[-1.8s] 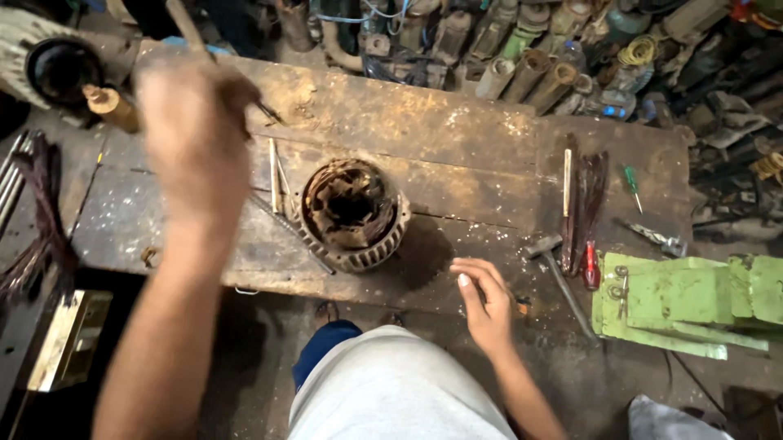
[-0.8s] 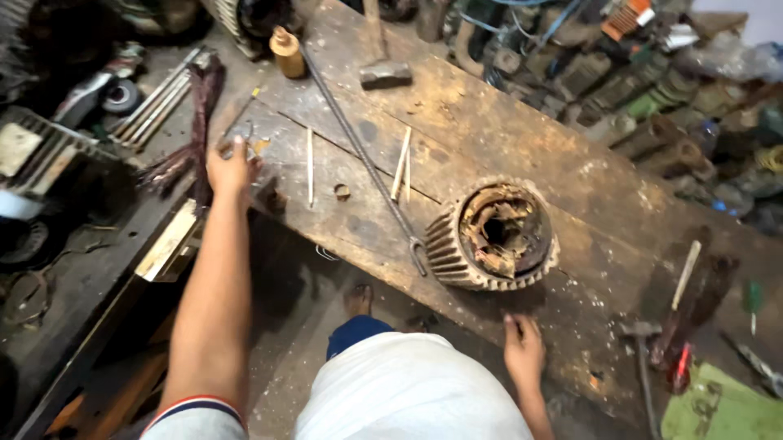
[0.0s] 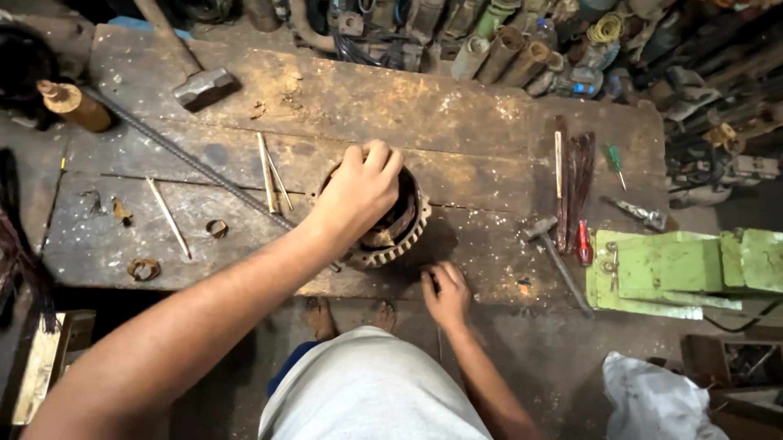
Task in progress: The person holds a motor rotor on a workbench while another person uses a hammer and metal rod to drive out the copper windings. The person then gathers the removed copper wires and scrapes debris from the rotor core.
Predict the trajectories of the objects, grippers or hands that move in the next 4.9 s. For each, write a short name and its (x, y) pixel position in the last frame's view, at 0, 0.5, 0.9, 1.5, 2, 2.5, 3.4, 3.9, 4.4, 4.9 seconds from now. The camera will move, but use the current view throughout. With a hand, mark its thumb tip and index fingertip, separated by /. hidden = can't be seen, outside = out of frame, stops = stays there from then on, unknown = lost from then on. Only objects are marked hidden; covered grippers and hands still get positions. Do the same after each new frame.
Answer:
red-handled long screwdriver: (582, 224) (582, 224) (582, 224) (582, 224) (582, 224) (582, 224) hidden hidden (579, 272) (502, 286)
left hand: (376, 189)/(372, 168) (359, 193)/(364, 178) (289, 129)/(296, 141) (376, 193)/(376, 178) (375, 211)/(370, 196) (380, 189)/(377, 178) (286, 216)/(274, 189) (316, 272)/(315, 248) (341, 255)/(338, 228) (377, 247)/(352, 223)
right hand: (425, 274)/(428, 269) (425, 273)/(425, 269) (426, 276)/(427, 272) (425, 274)/(427, 272) (426, 275)/(428, 272) (425, 276)/(429, 273) (574, 238)/(587, 224) (575, 230)/(578, 228) (574, 271)/(563, 275) (505, 320)/(515, 286)

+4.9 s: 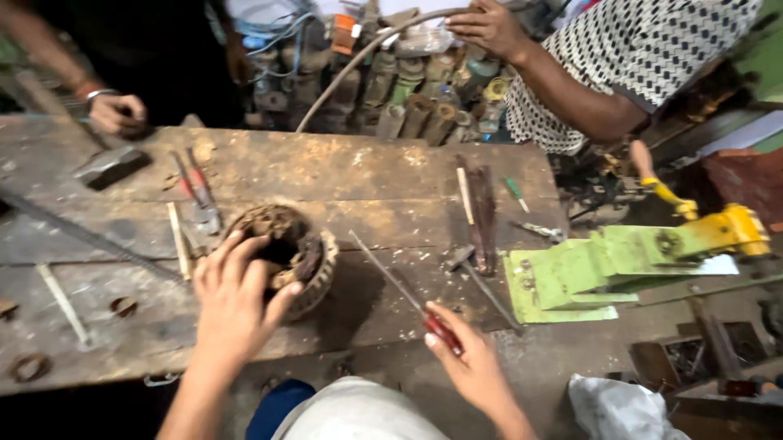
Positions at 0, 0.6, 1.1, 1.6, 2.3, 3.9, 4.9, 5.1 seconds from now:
red-handled long screwdriver: (416, 306) (203, 307) (121, 285) (256, 239) (336, 272) hidden (362, 322) (367, 326)
left hand: (298, 286)/(273, 267) (258, 248)/(245, 224) (270, 226)/(253, 194) (277, 228)/(274, 199) (280, 229)/(279, 197) (267, 207)/(264, 199) (265, 190)/(258, 197) (266, 191)/(260, 197)
right hand: (430, 340)/(434, 307) (417, 348)/(402, 308) (411, 340)/(367, 290) (432, 291)/(417, 259) (449, 326)/(441, 289) (407, 273)/(408, 253) (418, 338)/(411, 298) (423, 340)/(416, 302)

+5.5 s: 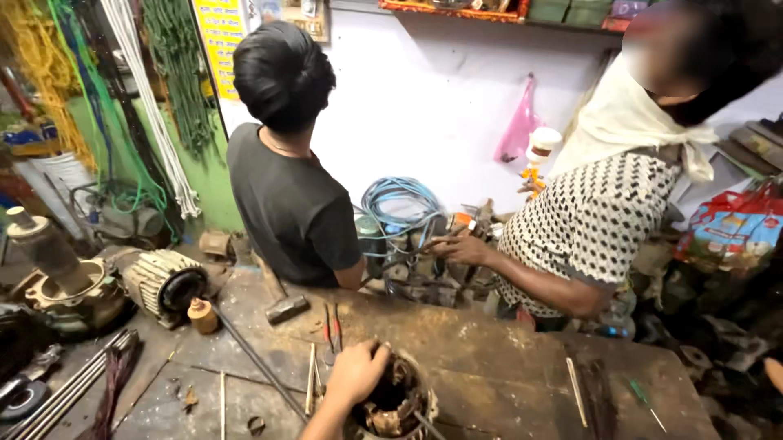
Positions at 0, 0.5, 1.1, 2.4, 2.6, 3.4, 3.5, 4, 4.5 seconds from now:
red-handled long screwdriver: (431, 428) (425, 414) outside (382, 417) (401, 416) (461, 411) outside outside (474, 434)
left hand: (385, 341)/(377, 340) (387, 338)/(379, 347) (387, 346)/(380, 353) (385, 345)/(384, 357) (388, 349)/(392, 356) (379, 335)/(377, 340) (378, 343)/(378, 341) (417, 392)/(381, 359) (410, 387)/(385, 368)
right hand: (437, 275)/(427, 270) (464, 425)/(465, 404) outside outside/(398, 439) (340, 395)/(345, 388) (509, 401)/(520, 389) (593, 437)/outside outside outside

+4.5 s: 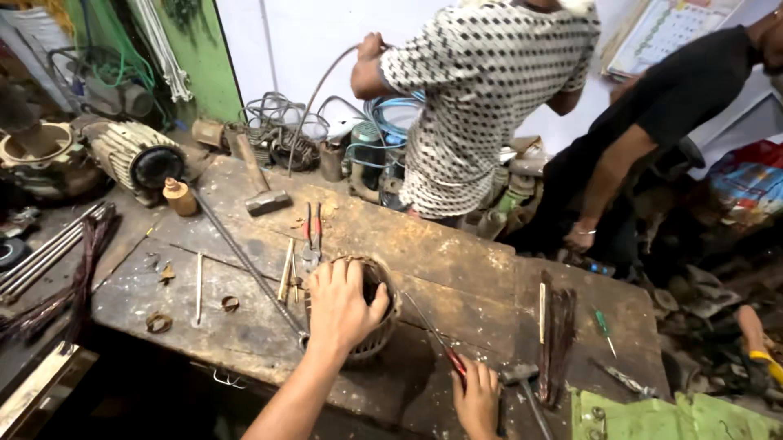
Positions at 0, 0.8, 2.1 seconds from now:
left hand: (382, 288)/(359, 268) (359, 303)/(362, 286) (321, 254)/(305, 224)

